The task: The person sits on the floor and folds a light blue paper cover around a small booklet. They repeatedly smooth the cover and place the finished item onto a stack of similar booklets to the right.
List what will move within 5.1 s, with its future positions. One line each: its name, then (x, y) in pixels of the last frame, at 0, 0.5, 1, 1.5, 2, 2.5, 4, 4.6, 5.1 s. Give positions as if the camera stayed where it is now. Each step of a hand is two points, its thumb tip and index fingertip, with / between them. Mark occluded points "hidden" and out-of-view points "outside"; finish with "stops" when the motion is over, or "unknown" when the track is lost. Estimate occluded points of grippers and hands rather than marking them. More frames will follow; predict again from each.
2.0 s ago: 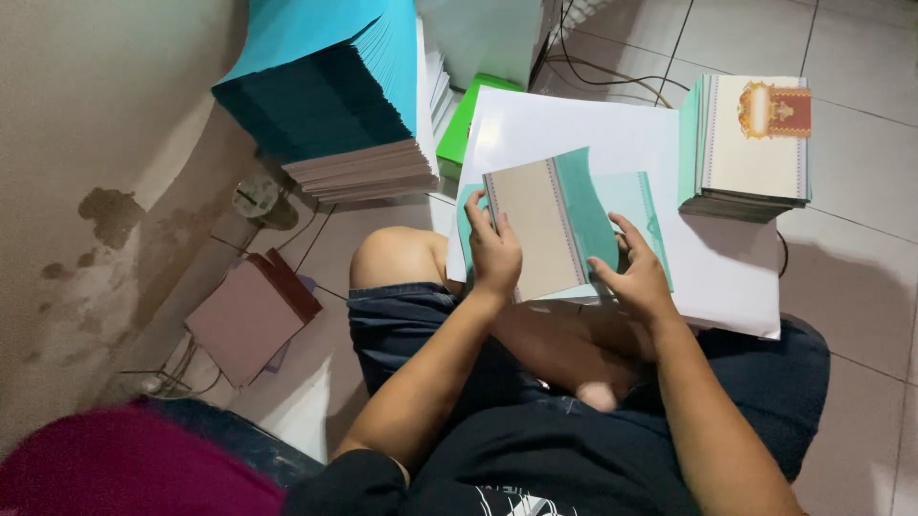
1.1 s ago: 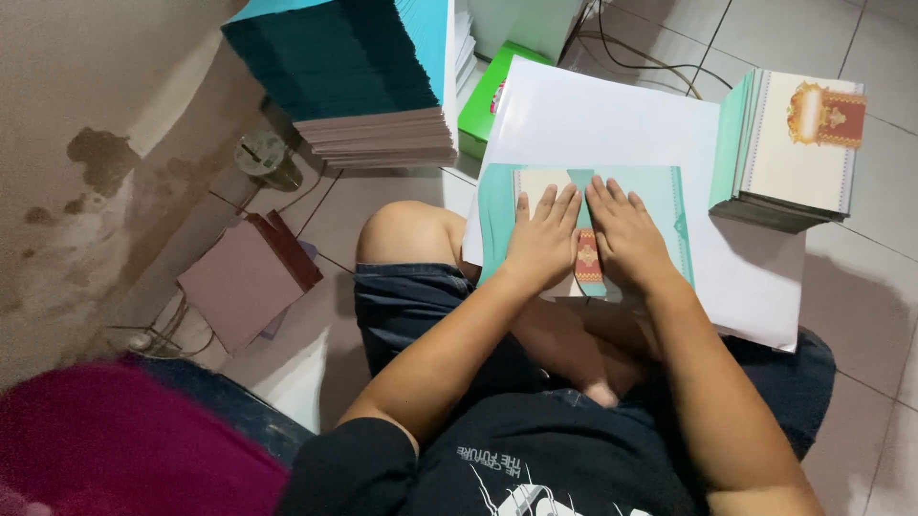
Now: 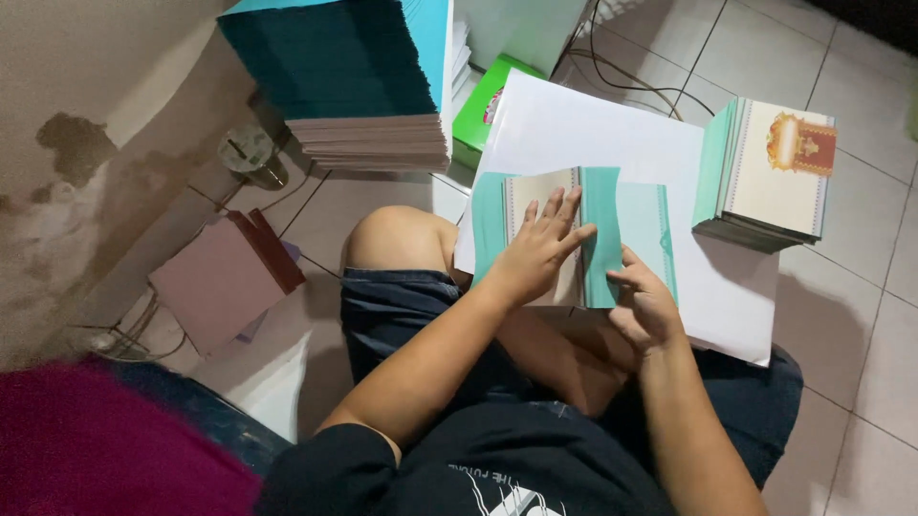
teal and cream paper card: (562, 238) (547, 235) (542, 240) (543, 244) (546, 239) (559, 233) (796, 165) stops
teal and cream paper card: (641, 224) (641, 224) (641, 224) (641, 224) (641, 224) (641, 224) (586, 242) (588, 239) (578, 235)
left hand: (556, 245)/(598, 231) (563, 243)/(594, 225) (567, 239)/(568, 201) (563, 238)/(552, 197) (580, 268)/(565, 215) (549, 268)/(565, 269) (614, 294)/(607, 238) (598, 263)/(601, 239) (573, 223)/(573, 239)
right hand: (610, 269)/(603, 235) (604, 279)/(577, 264) (570, 249)/(575, 211) (570, 229)/(568, 192) (608, 261)/(612, 221) (606, 278)/(612, 236) (653, 273)/(688, 263) (634, 284)/(667, 250) (594, 286)/(598, 248)

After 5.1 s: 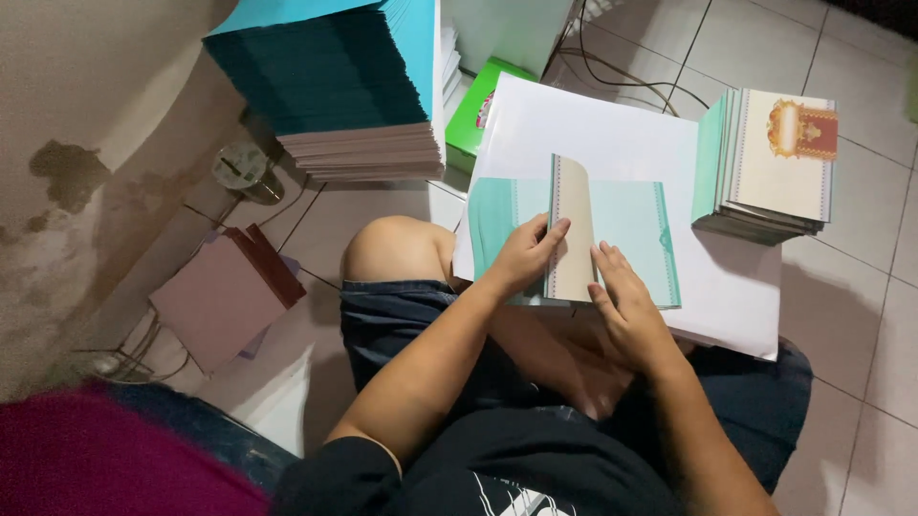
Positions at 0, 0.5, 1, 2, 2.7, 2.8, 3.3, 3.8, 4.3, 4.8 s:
teal and cream paper card: (569, 235) (549, 242) (559, 244) (576, 232) (532, 242) (535, 241) (536, 245) (549, 244) (539, 247) (552, 243)
left hand: (564, 223)/(565, 239) (575, 218)/(574, 167) (575, 231)/(574, 197) (541, 200)/(526, 188) (549, 234)/(549, 198) (547, 234)/(549, 196) (530, 235)/(538, 190) (552, 241)/(578, 235) (555, 239)/(580, 192) (550, 237)/(580, 218)
right hand: (587, 285)/(589, 247) (575, 293)/(584, 251) (588, 235)/(577, 196) (609, 269)/(619, 246) (573, 239)/(553, 199) (566, 218)/(546, 183) (574, 298)/(574, 265) (615, 265)/(614, 229) (576, 293)/(594, 236) (605, 283)/(621, 235)

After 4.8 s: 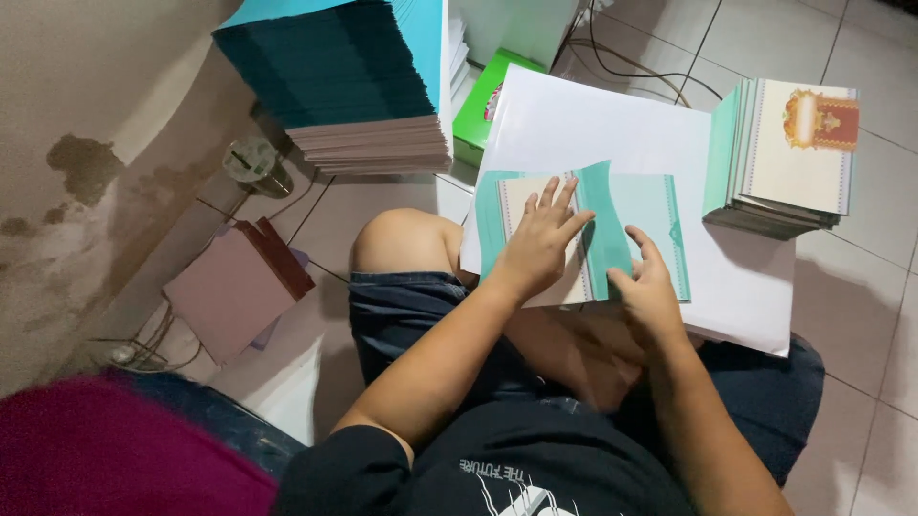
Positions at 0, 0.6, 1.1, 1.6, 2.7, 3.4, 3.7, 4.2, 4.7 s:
teal and cream paper card: (562, 238) (544, 241) (545, 242) (551, 239) (697, 243) (805, 141) stops
teal and cream paper card: (641, 208) (641, 208) (641, 208) (641, 208) (641, 208) (641, 208) (641, 208) (605, 237) (576, 237)
left hand: (560, 233)/(591, 213) (560, 235)/(584, 192) (557, 225)/(553, 189) (566, 245)/(560, 209) (638, 243)/(707, 232) (626, 299)/(628, 235) (625, 301)/(616, 231) (618, 287)/(615, 239) (535, 206)/(543, 178)
right hand: (615, 279)/(632, 231) (578, 285)/(592, 245) (579, 267)/(580, 228) (566, 213)/(565, 178) (688, 248)/(687, 242) (823, 187)/(850, 151) (838, 205)/(836, 203) (681, 265)/(700, 245) (602, 288)/(597, 249)

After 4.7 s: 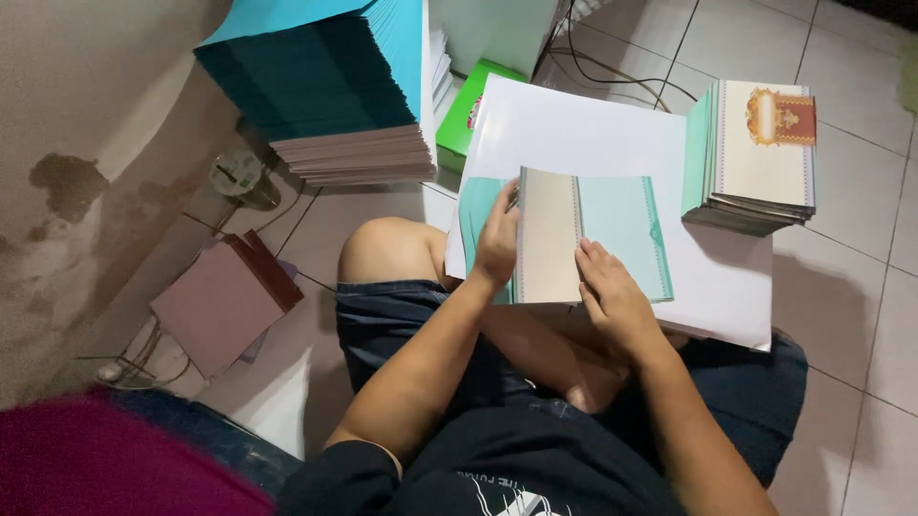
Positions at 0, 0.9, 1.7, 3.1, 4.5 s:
left hand: (512, 208)/(519, 180) (566, 234)/(559, 200) (568, 291)/(599, 237) (560, 241)/(559, 207) (549, 242)/(563, 233)
right hand: (582, 286)/(575, 248) (590, 286)/(578, 245) (649, 244)/(661, 206) (587, 255)/(561, 221) (613, 252)/(582, 241)

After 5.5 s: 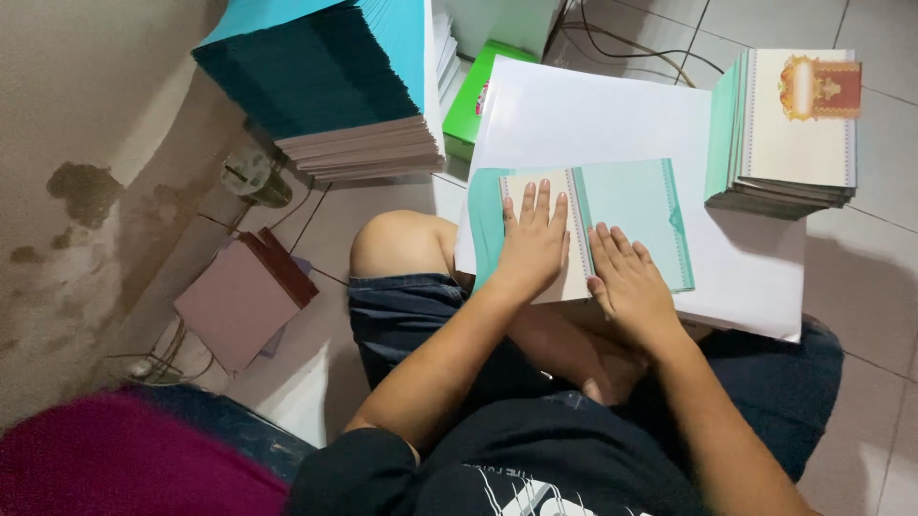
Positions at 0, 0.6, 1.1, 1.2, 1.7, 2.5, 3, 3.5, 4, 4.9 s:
teal and cream paper card: (545, 236) (549, 234) (623, 256) (661, 255) (814, 123) (817, 102) stops
teal and cream paper card: (625, 204) (625, 204) (625, 204) (625, 204) (625, 204) (608, 220) (586, 235) (605, 231) (603, 199) (587, 169)
left hand: (566, 234)/(563, 197) (554, 308)/(573, 244) (603, 275)/(632, 267) (645, 267)/(665, 262) (611, 254)/(615, 224) (590, 299)/(597, 263) (612, 289)/(605, 250) (572, 272)/(607, 233) (573, 227)/(612, 190) (587, 196)/(619, 166)
right hand: (587, 278)/(589, 236) (569, 211)/(572, 175) (648, 271)/(647, 220) (677, 264)/(671, 244) (831, 167)/(851, 151) (672, 257)/(700, 248) (679, 261)/(700, 232) (682, 254)/(694, 232) (679, 218)/(693, 197) (683, 190)/(695, 172)

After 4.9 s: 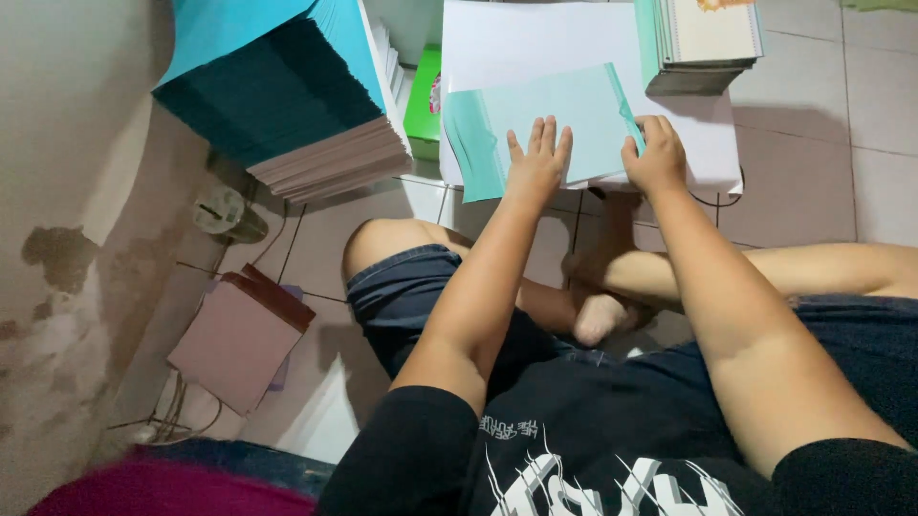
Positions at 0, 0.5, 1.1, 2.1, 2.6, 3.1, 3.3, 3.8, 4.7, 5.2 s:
teal and cream paper card: (545, 132) (538, 126) (541, 151) (533, 204) (522, 193) (506, 211) (508, 212) (509, 213) (535, 209) (520, 207)
left hand: (548, 164)/(570, 131) (540, 166)/(564, 127) (544, 205)/(566, 164) (562, 240)/(548, 207) (511, 193)/(528, 199) (522, 202)/(525, 172) (520, 200)/(522, 168) (531, 245)/(554, 202) (512, 209)/(504, 158) (552, 228)/(539, 184)
right hand: (629, 141)/(636, 123) (598, 175)/(626, 118) (622, 204)/(605, 169) (602, 231)/(621, 204) (548, 248)/(538, 215) (542, 248)/(538, 209) (526, 193)/(521, 158) (572, 220)/(572, 179) (572, 221)/(577, 192) (566, 231)/(541, 201)

